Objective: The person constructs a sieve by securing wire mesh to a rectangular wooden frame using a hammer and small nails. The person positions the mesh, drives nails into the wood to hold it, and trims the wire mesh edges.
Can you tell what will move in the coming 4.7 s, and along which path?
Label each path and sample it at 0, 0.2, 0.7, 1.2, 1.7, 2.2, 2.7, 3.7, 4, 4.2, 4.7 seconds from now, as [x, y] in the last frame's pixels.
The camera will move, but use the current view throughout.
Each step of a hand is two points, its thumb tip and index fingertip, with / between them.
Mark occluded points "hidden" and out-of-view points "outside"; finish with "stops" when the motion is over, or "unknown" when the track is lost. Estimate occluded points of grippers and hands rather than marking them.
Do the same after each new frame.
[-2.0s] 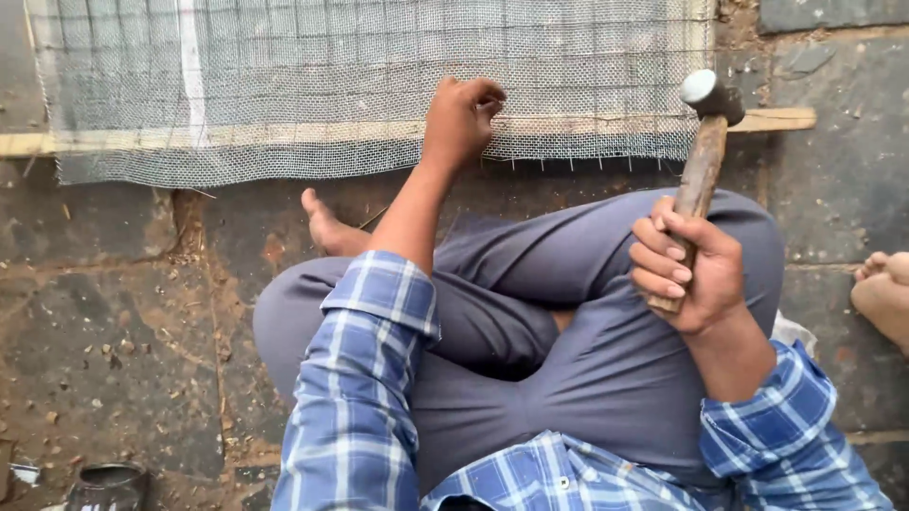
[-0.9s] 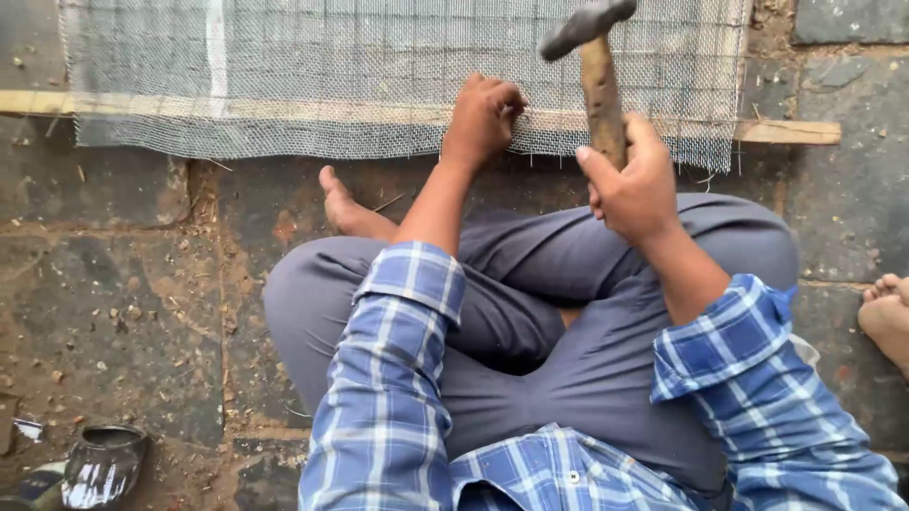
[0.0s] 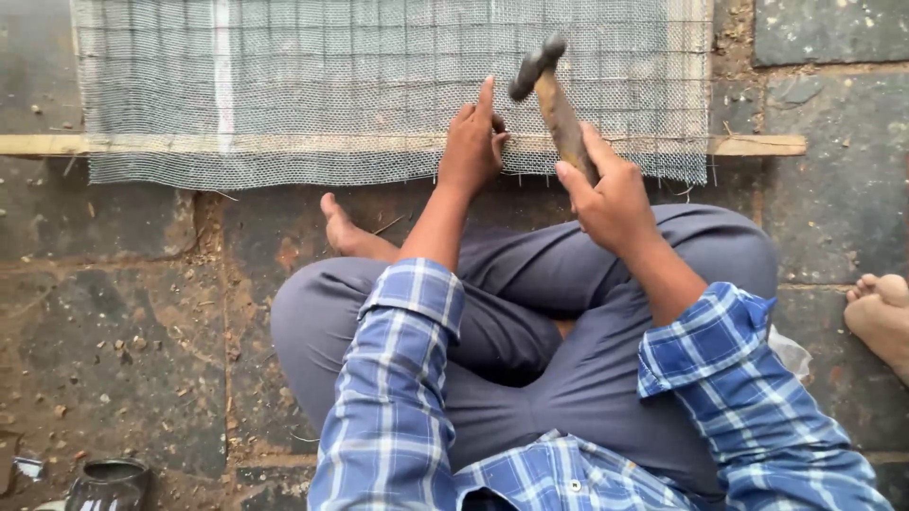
wooden-handled hammer: [560, 116] [557, 135] [569, 113] [577, 114] [594, 112] [533, 134] [558, 101] [549, 85] outside outside [665, 18]
left hand: [505, 139]/[487, 76] [504, 138]/[484, 75] [511, 142]/[483, 78] [507, 140]/[501, 96] [488, 170]/[490, 125] [485, 167]/[481, 130] [489, 146]/[481, 134] stops
right hand: [562, 172]/[577, 124] [561, 175]/[573, 134] [577, 165]/[583, 122] [574, 154]/[569, 129] [580, 146]/[587, 107] [541, 175]/[554, 129] [570, 149]/[577, 98] [575, 136]/[576, 90] [680, 82]/[683, 45] [686, 45]/[689, 36] [643, 95]/[663, 38]

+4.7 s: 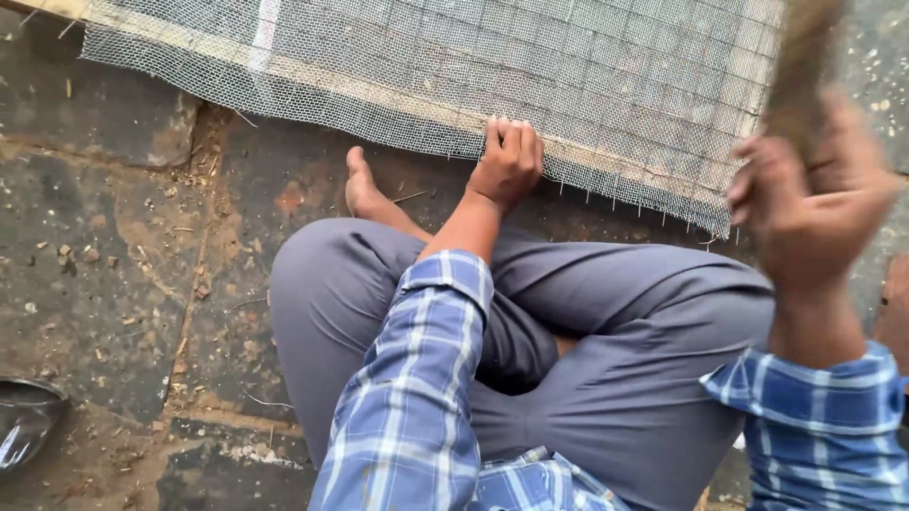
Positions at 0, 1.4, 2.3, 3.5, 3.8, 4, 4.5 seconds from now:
wooden-handled hammer: [800, 78] [638, 88] [705, 90] [692, 121] [599, 164] [651, 137] [629, 142]
right hand: [753, 143]/[783, 96] [655, 148]/[648, 144] [705, 165]/[711, 109] [686, 174]/[699, 133] [637, 200]/[635, 160] [662, 184]/[677, 143] [651, 188]/[660, 145]

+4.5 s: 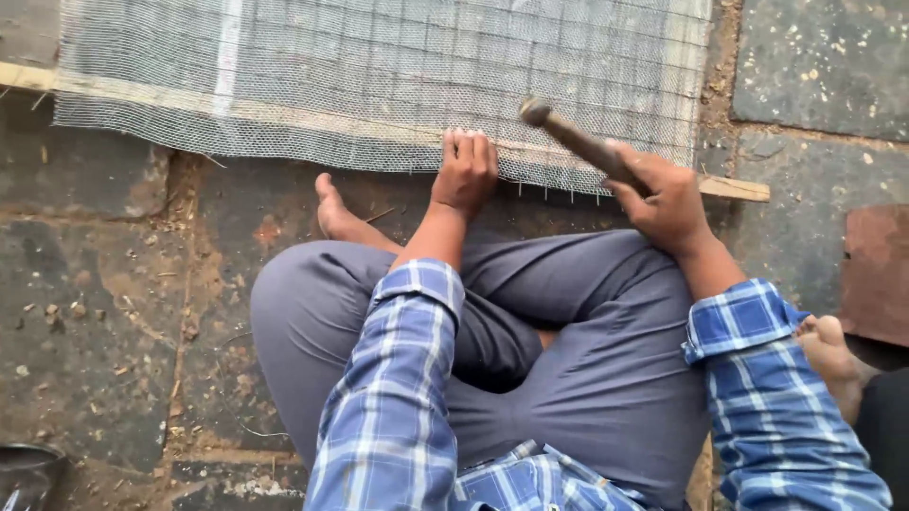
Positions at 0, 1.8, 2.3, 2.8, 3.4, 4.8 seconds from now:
wooden-handled hammer: [582, 145] [494, 184] [501, 178] [509, 177] [565, 158] [481, 226]
right hand: [608, 186]/[611, 145] [496, 224]/[497, 240] [510, 199]/[508, 211] [525, 192]/[524, 194] [573, 171]/[577, 180] [474, 294]/[478, 241]

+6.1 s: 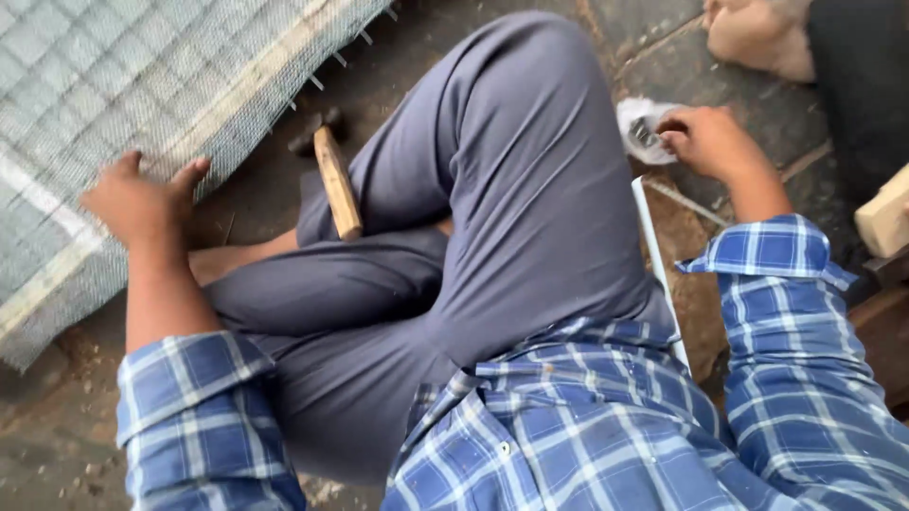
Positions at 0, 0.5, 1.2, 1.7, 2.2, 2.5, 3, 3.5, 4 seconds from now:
left hand: [213, 170]/[139, 160] [237, 162]/[190, 175] [244, 168]/[190, 173] [232, 184]/[193, 183] [117, 261]/[34, 298] [128, 267]/[50, 298] [136, 270]/[62, 297] [128, 274]/[49, 302] [128, 276]/[48, 305]
right hand: [667, 136]/[663, 128] [655, 157]/[659, 153] [644, 151]/[653, 153] [644, 142]/[658, 131] [617, 105]/[628, 94] [594, 103]/[601, 93] [583, 94]/[584, 87] [553, 83]/[556, 81] [539, 77]/[546, 74]

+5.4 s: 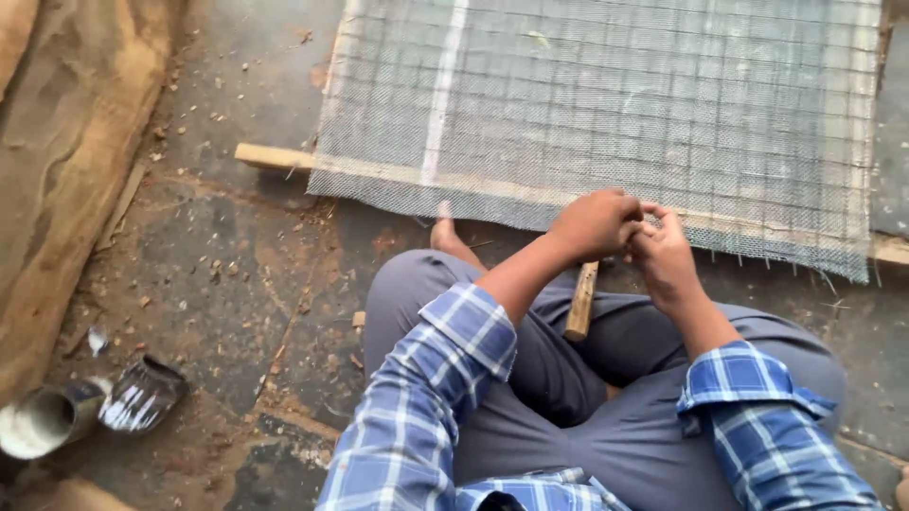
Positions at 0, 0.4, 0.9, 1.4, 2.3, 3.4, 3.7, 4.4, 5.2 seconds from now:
wooden-handled hammer: [582, 295] [582, 295] [582, 295] [582, 295] [582, 295] [595, 285] [612, 277] [721, 251] [892, 212]
bunch of small nails: [646, 224] [665, 217] [662, 217] [665, 220] [664, 230] hidden hidden hidden hidden
small nail: hidden [636, 209] [634, 199] [628, 209] [645, 215] [620, 194] [616, 184] [577, 157] [575, 185]
left hand: [636, 229]/[633, 220] [648, 217]/[657, 201] [655, 201]/[659, 196] [649, 214]/[648, 208] [640, 221]/[654, 212] [618, 197]/[628, 190] [611, 190]/[619, 182] [577, 155]/[577, 149] [584, 188]/[585, 185]
right hand: [631, 234]/[641, 208] [662, 220]/[665, 200] [658, 218]/[658, 203] [657, 219]/[666, 205] [649, 226]/[675, 199] [579, 291]/[579, 288] [605, 271]/[602, 262] [739, 328]/[729, 260] [825, 249]/[812, 242]

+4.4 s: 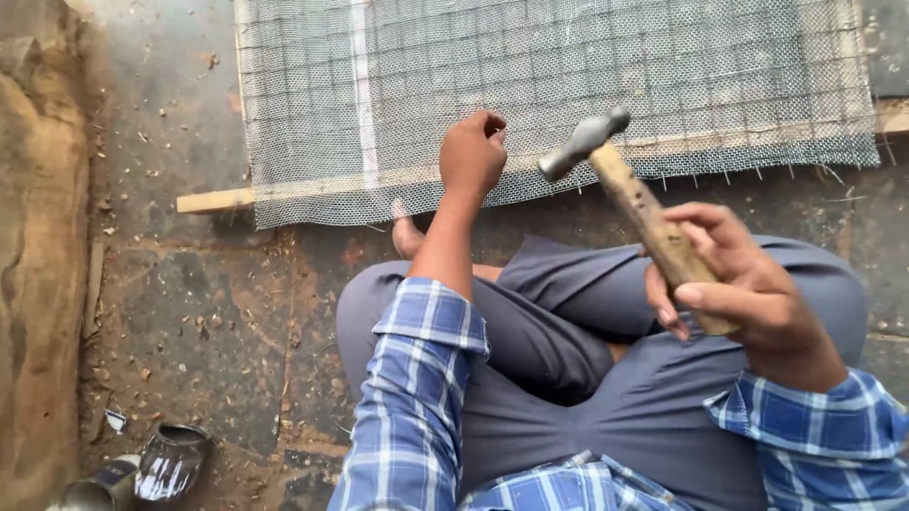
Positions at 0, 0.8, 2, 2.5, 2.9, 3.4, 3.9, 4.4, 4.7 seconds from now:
wooden-handled hammer: [646, 216] [819, 126] [585, 132] [556, 162] [563, 139] [562, 154] [567, 134] [566, 120] [555, 142]
small nail: [501, 135] [511, 162] [507, 166] [510, 166] [513, 169] [514, 172] [507, 171] stops
left hand: [500, 133]/[500, 126] [521, 162]/[522, 159] [516, 168]/[518, 162] [514, 172]/[510, 139] [514, 175]/[486, 116] [514, 179]/[478, 118] [507, 179]/[472, 119] stops
right hand: [682, 294]/[658, 222] [757, 184]/[746, 175] [584, 184]/[584, 172] [567, 198]/[569, 188] [573, 183]/[572, 176] [576, 186]/[578, 189] [579, 176]/[579, 153] [578, 169]/[572, 159] [572, 179]/[570, 163]

